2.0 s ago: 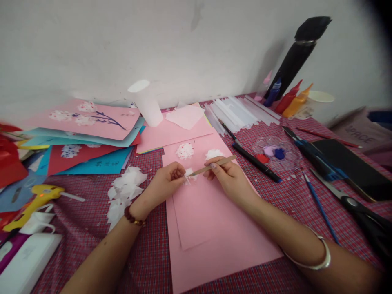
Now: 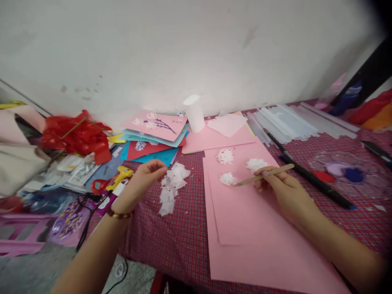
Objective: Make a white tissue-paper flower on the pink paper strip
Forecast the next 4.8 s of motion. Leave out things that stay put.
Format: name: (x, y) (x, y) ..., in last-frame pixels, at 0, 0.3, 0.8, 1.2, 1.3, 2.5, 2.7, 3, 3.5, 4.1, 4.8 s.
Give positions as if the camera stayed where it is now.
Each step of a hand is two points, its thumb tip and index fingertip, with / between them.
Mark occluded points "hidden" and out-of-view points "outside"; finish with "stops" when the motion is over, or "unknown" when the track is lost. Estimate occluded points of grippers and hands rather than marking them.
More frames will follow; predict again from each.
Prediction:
wooden pencil: (265, 176) (265, 176) (264, 176) (266, 176) (267, 174) (259, 173) (255, 174) (254, 172) (264, 176) (259, 181) (268, 176)
small white tissue square: hidden hidden hidden (180, 168) (188, 166) (216, 177) (217, 177) (225, 181) (231, 179) (232, 181) hidden
left hand: (170, 172)/(168, 173) (177, 181)/(173, 182) (178, 182)/(180, 177) (178, 166)/(174, 170) (188, 165)/(183, 168) (212, 174)/(210, 176) (212, 175)/(212, 177) (221, 180)/(222, 183) (230, 181)/(228, 185) (228, 179)/(228, 182) (187, 160)/(186, 162)
right hand: (262, 171)/(257, 176) (261, 171)/(256, 176) (261, 172)/(255, 176) (261, 170)/(256, 175) (261, 169)/(257, 175) (256, 170)/(251, 174) (254, 170)/(248, 173) (253, 169)/(247, 172) (262, 173)/(256, 177) (255, 182)/(245, 185) (272, 173)/(262, 175)

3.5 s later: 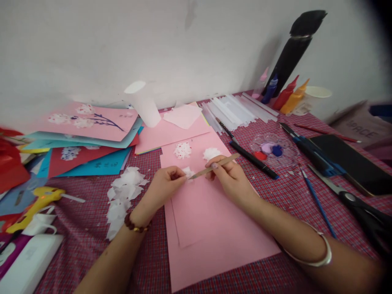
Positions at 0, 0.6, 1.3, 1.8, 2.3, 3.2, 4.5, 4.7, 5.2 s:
wooden pencil: (214, 167) (211, 173) (219, 165) (215, 165) (219, 162) (210, 165) (192, 182) (209, 179) (230, 159)
pink paper strip with white tissue flowers: (198, 195) (198, 195) (198, 195) (198, 195) (198, 195) (198, 195) (198, 195) (200, 200) (207, 194)
small white tissue square: hidden hidden hidden hidden (116, 199) (184, 186) (186, 174) hidden hidden
left hand: (187, 178)/(186, 182) (185, 176)/(185, 179) (130, 166)/(131, 168) (116, 194)/(119, 194) (112, 194)/(106, 203) (182, 182)/(185, 184) (183, 174)/(183, 171) (154, 166)/(153, 162) (114, 194)/(113, 202)
right hand: (212, 165)/(208, 169) (207, 174)/(199, 179) (222, 161)/(215, 164) (212, 162)/(208, 167) (217, 158)/(213, 162) (209, 162)/(205, 165) (199, 194)/(191, 198) (214, 178)/(208, 175) (226, 153)/(225, 160)

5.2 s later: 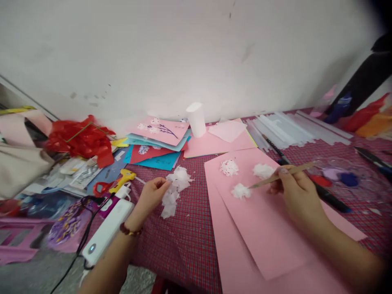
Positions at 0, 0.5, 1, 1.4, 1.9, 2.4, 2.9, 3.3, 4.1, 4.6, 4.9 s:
wooden pencil: (282, 175) (318, 214) (318, 241) (268, 206) (338, 195) (263, 181) (255, 183) (253, 182) (265, 181) (258, 189) (241, 191)
pink paper strip with white tissue flowers: (258, 204) (258, 204) (258, 204) (258, 204) (258, 204) (239, 204) stops
small white tissue square: hidden (180, 180) (214, 182) (203, 177) (209, 181) (214, 188) (218, 191) (218, 192) (230, 188) stops
left hand: (172, 183)/(169, 189) (182, 180)/(176, 183) (215, 180)/(215, 182) (206, 178)/(205, 173) (210, 181)/(206, 183) (214, 186)/(213, 190) (215, 189)/(215, 194) (215, 190)/(215, 194) (225, 189)/(224, 188) (226, 184)/(224, 185) (225, 184)/(224, 185)
right hand: (277, 168)/(275, 175) (321, 208)/(304, 214) (317, 224)/(310, 233) (281, 196)/(269, 199) (339, 189)/(327, 194) (259, 178)/(258, 182) (249, 181)/(247, 185) (249, 180)/(244, 182) (261, 177)/(257, 183) (250, 190)/(242, 191) (249, 196)/(242, 197)

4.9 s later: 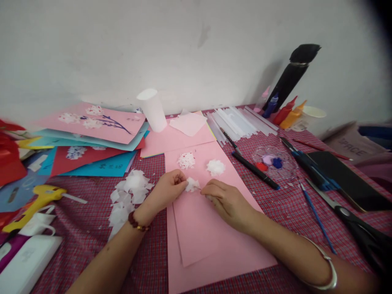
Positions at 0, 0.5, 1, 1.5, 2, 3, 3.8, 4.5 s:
wooden pencil: (202, 190) (228, 175) (224, 177) (229, 176) (223, 173) (225, 172) (216, 177) (230, 173)
small white tissue square: hidden hidden hidden (145, 168) (179, 178) (194, 185) (191, 186) hidden
left hand: (187, 183)/(186, 185) (111, 162)/(109, 166) (127, 166)/(119, 179) (146, 169)/(136, 174) (180, 178)/(179, 178) (190, 190)/(190, 186) (186, 177)/(186, 181) (183, 183)/(189, 183)
right hand: (210, 194)/(203, 197) (223, 174)/(219, 178) (220, 174)/(215, 180) (221, 171)/(218, 178) (217, 172)/(214, 177) (220, 170)/(218, 174) (212, 177)/(208, 181) (225, 173)/(220, 177)

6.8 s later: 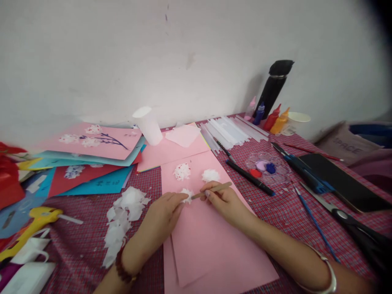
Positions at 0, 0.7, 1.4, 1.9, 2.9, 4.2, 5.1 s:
small white tissue square: (187, 200) (175, 199) (164, 198) (174, 204) (185, 203) hidden hidden
left hand: (180, 204)/(188, 199) (186, 196)/(188, 201) (163, 198)/(166, 189) (171, 201)/(173, 206) (181, 198)/(184, 197) (116, 188)/(112, 198) (151, 191)/(152, 190)
right hand: (206, 192)/(201, 196) (210, 187)/(205, 189) (204, 196)/(198, 198) (206, 191)/(200, 193) (206, 199)/(199, 202) (213, 192)/(209, 196) (208, 193)/(206, 200)

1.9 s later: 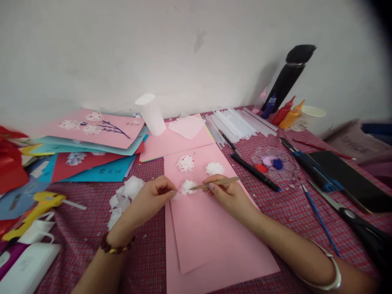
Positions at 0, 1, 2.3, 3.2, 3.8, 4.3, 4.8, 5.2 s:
wooden pencil: (214, 184) (215, 191) (222, 185) (220, 187) (213, 186) (220, 181) (214, 192) (210, 217)
small white tissue square: (177, 195) (187, 194) hidden hidden hidden hidden hidden hidden
small white tissue square: hidden hidden hidden (155, 181) (178, 190) (191, 192) (192, 191) hidden
left hand: (173, 192)/(175, 196) (184, 189)/(187, 189) (118, 176)/(114, 186) (154, 181)/(154, 180) (175, 188)/(176, 186) (187, 194)/(190, 196) (188, 190)/(191, 192) (162, 191)/(166, 191)
right hand: (210, 184)/(204, 185) (209, 192)/(202, 194) (217, 185)/(213, 188) (213, 186)/(210, 192) (208, 186)/(203, 187) (215, 182)/(211, 183) (209, 193)/(202, 196) (208, 214)/(198, 219)

